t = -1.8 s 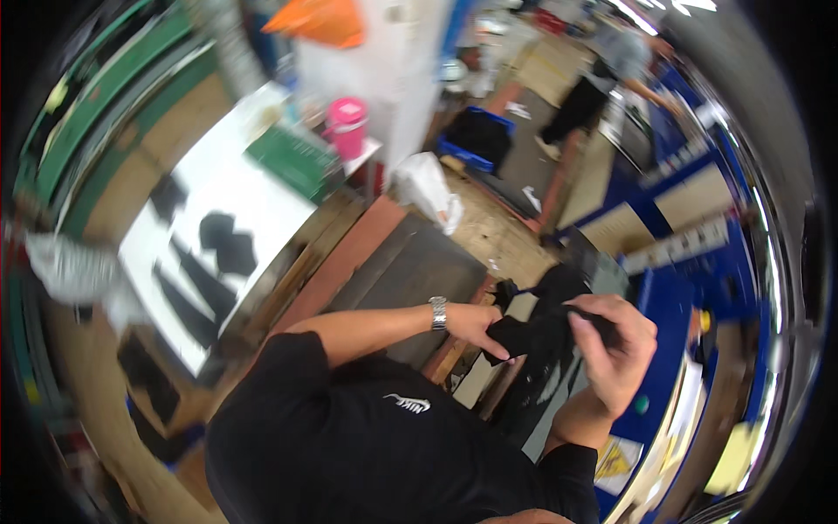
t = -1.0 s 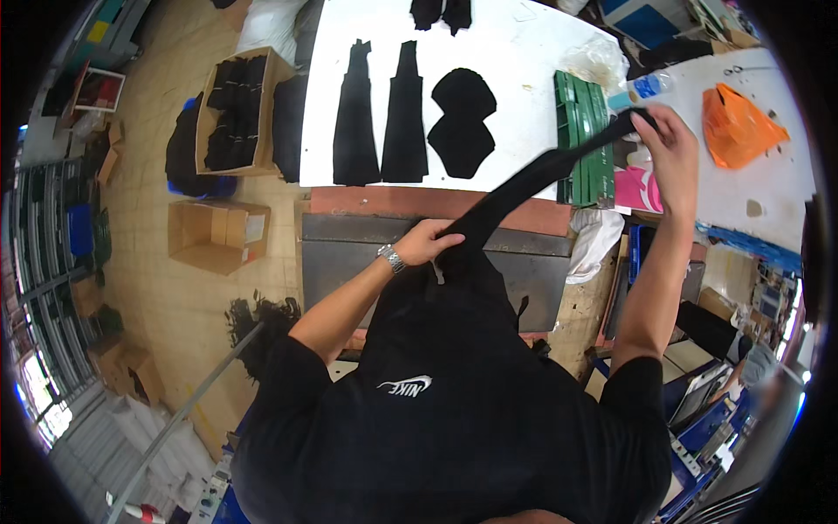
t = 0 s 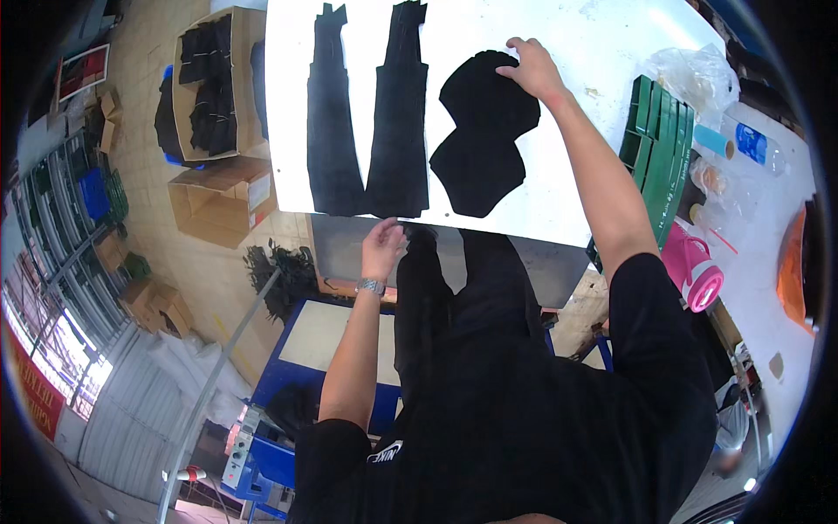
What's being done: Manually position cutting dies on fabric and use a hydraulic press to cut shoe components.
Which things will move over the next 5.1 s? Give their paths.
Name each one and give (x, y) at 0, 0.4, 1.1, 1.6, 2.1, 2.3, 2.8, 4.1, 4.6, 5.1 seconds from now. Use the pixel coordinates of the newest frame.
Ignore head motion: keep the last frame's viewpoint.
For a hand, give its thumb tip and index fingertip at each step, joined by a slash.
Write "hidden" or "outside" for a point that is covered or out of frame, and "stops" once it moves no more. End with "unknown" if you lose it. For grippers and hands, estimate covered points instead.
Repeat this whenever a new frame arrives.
stack of long black fabric pieces: (398, 124) (403, 124) (426, 101) (494, 94) (502, 88) (501, 101) (491, 113) (497, 92) (499, 101) (512, 102)
rounded black fabric pieces: (488, 92) (488, 92) (488, 92) (488, 92) (488, 92) (488, 92) (488, 92) (497, 79) (500, 89) (513, 89)
left hand: (400, 227)/(395, 217) (396, 163)/(369, 144) (415, 168)/(409, 157) (493, 129)/(486, 115) (498, 59)/(510, 72) (446, 36)/(505, 67) (458, 39)/(496, 64) (485, 101)/(483, 89) (493, 97)/(483, 88) (521, 105)/(491, 101)
right hand: (501, 66)/(510, 45) (398, 70)/(415, 59) (402, 78)/(404, 45) outside outside (507, 61)/(522, 29) (481, 228)/(473, 210) (494, 106)/(493, 102) (507, 112)/(508, 96) (531, 120)/(537, 98)

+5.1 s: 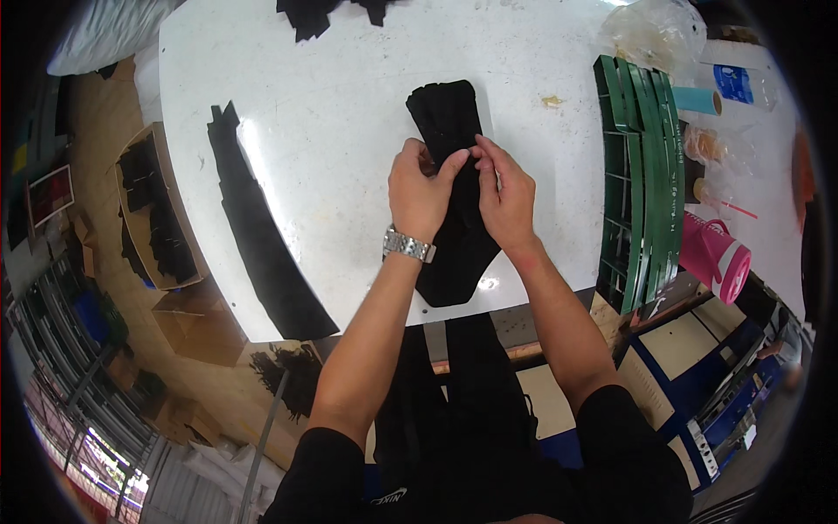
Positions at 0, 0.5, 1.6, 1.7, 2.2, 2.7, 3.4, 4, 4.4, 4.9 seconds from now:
stack of long black fabric pieces: (449, 157) (449, 160) (425, 199) (439, 193) (424, 186) (415, 189) (379, 214) outside outside outside
stack of long black fabric pieces: (258, 229) (258, 229) (258, 229) (258, 229) (258, 229) (258, 229) (258, 229) (258, 229) (258, 229) (273, 249)
rounded black fabric pieces: (446, 138) (450, 136) (419, 179) (432, 172) (420, 163) (407, 166) (375, 194) outside hidden hidden
rubber band: (551, 101) (551, 101) (517, 124) (481, 165) (526, 163) (479, 202) (376, 223) outside hidden hidden
left hand: (463, 155)/(425, 162) (451, 137)/(433, 135) (433, 211)/(445, 180) (454, 205)/(459, 175) (437, 184)/(443, 156) (430, 199)/(422, 174) (396, 226)/(386, 203) (351, 211)/(345, 158) (328, 274)/(321, 250) (307, 297)/(280, 301)
right hand: (481, 169)/(479, 137) (469, 187)/(472, 152) (520, 131)/(519, 125) (497, 165)/(496, 160) (528, 157)/(528, 154) (512, 177)/(504, 156) (442, 224)/(449, 171) outside outside (282, 238)/(297, 214)

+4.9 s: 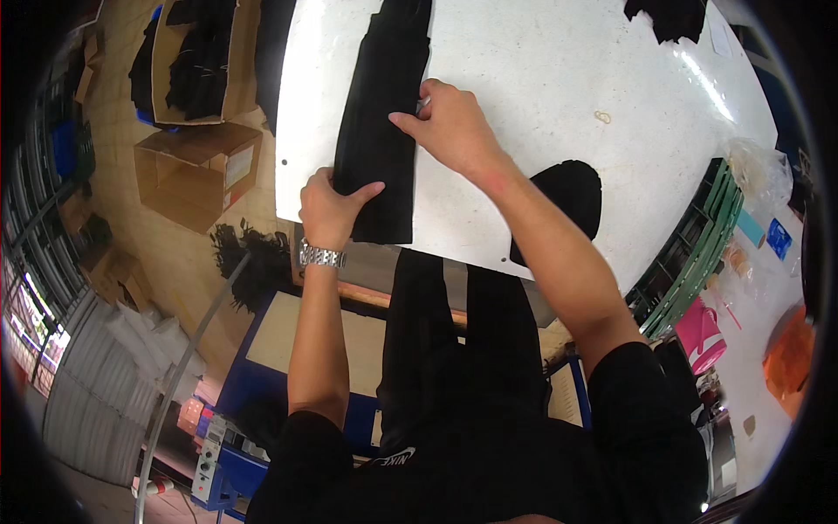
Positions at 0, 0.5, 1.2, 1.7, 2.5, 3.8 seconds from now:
stack of long black fabric pieces: (382, 118) (386, 174) (604, 219) (584, 191) (564, 218) (571, 202)
rounded black fabric pieces: (566, 203) (566, 203) (566, 203) (566, 203) (566, 203) (573, 221)
left hand: (378, 189)/(332, 180) (383, 236)/(371, 184) (527, 270)/(530, 242) (508, 247)/(492, 241) (536, 115)/(565, 172) (539, 206)/(533, 202)
right hand: (401, 113)/(423, 97) (422, 141)/(405, 164) (708, 121)/(689, 100) (648, 98)/(650, 82) (510, 298)/(518, 273) (569, 213)/(574, 212)

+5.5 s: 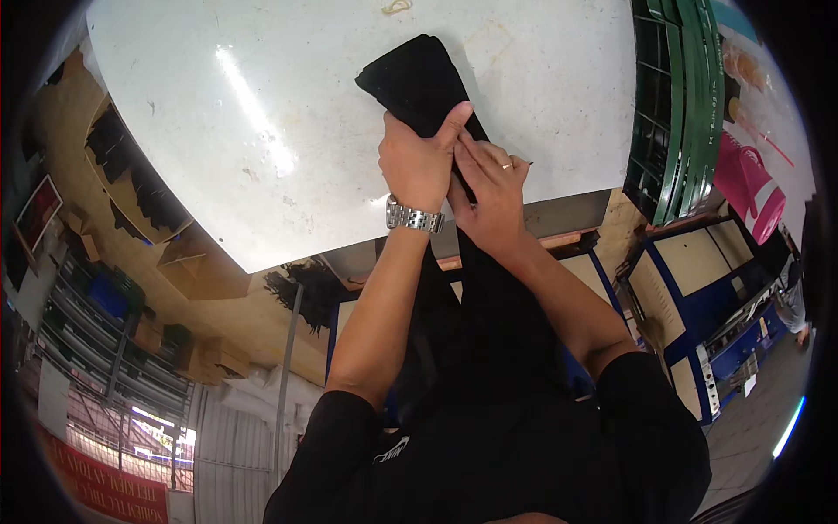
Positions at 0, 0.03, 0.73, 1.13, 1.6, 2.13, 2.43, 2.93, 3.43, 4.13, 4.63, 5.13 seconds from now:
stack of long black fabric pieces: (435, 111) (436, 112) (392, 148) (383, 190) (354, 164) (239, 297) (303, 244) (346, 135) hidden hidden hidden hidden
rounded black fabric pieces: (441, 124) (443, 125) (401, 153) (392, 200) (384, 262) (255, 385) (311, 322) (335, 172) hidden hidden hidden hidden
rubber band: (397, 7) (397, 7) (397, 7) (509, 107) outside (326, 520) (303, 395) (309, 169) hidden hidden hidden hidden
sliding press board with black fabric: hidden hidden hidden hidden hidden hidden hidden hidden hidden (475, 443) (478, 426) (469, 427)
left hand: (468, 107)/(411, 116) (471, 108)/(413, 115) (425, 161)/(404, 134) (382, 202)/(359, 126) (419, 324)/(416, 161) (260, 332)/(247, 248) (329, 362)/(323, 280) (281, 314)/(274, 255) (276, 328)/(278, 304) (298, 164)/(312, 141) (548, 367)/(546, 347) (510, 404)/(511, 395)
right hand: (458, 171)/(455, 141) (458, 175)/(455, 143) (425, 9)/outside (445, 187)/(430, 162) (671, 500)/(758, 347) (330, 479)/(293, 498) (333, 402)/(359, 310) (306, 202)/(317, 153) (296, 35)/(320, 1) (521, 388)/(523, 385) (429, 412)/(427, 417) (426, 409)/(423, 413)

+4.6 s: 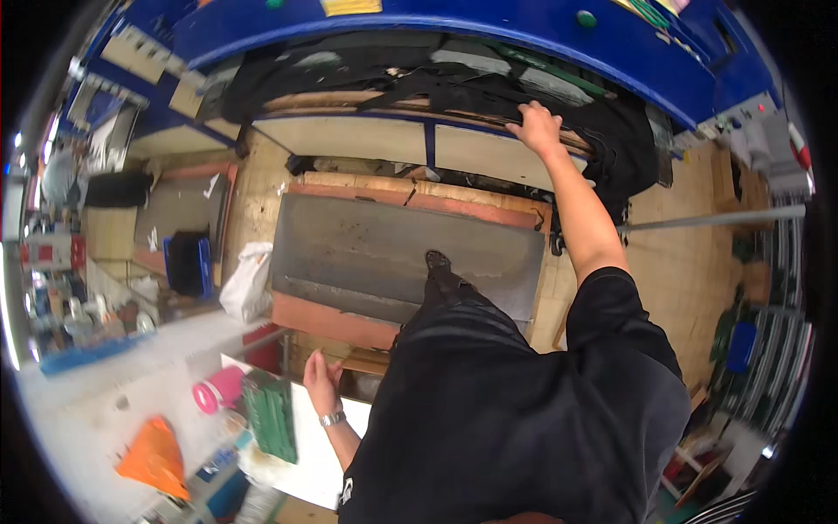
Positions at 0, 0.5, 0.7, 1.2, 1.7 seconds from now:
green cutting die: (524, 72) (524, 72) (524, 72) (520, 128) (465, 99)
sliding press board with black fabric: (432, 85) (448, 94) (437, 103) (427, 122) (427, 122)
left hand: (318, 356)/(322, 351) (356, 220)/(356, 213) (367, 191)/(371, 185) (405, 101)/(409, 94) (422, 124)/(428, 114)
right hand: (511, 127)/(520, 108) (507, 152)/(517, 140) (507, 168)/(522, 160) (547, 177)/(555, 167) (495, 160)/(502, 162)

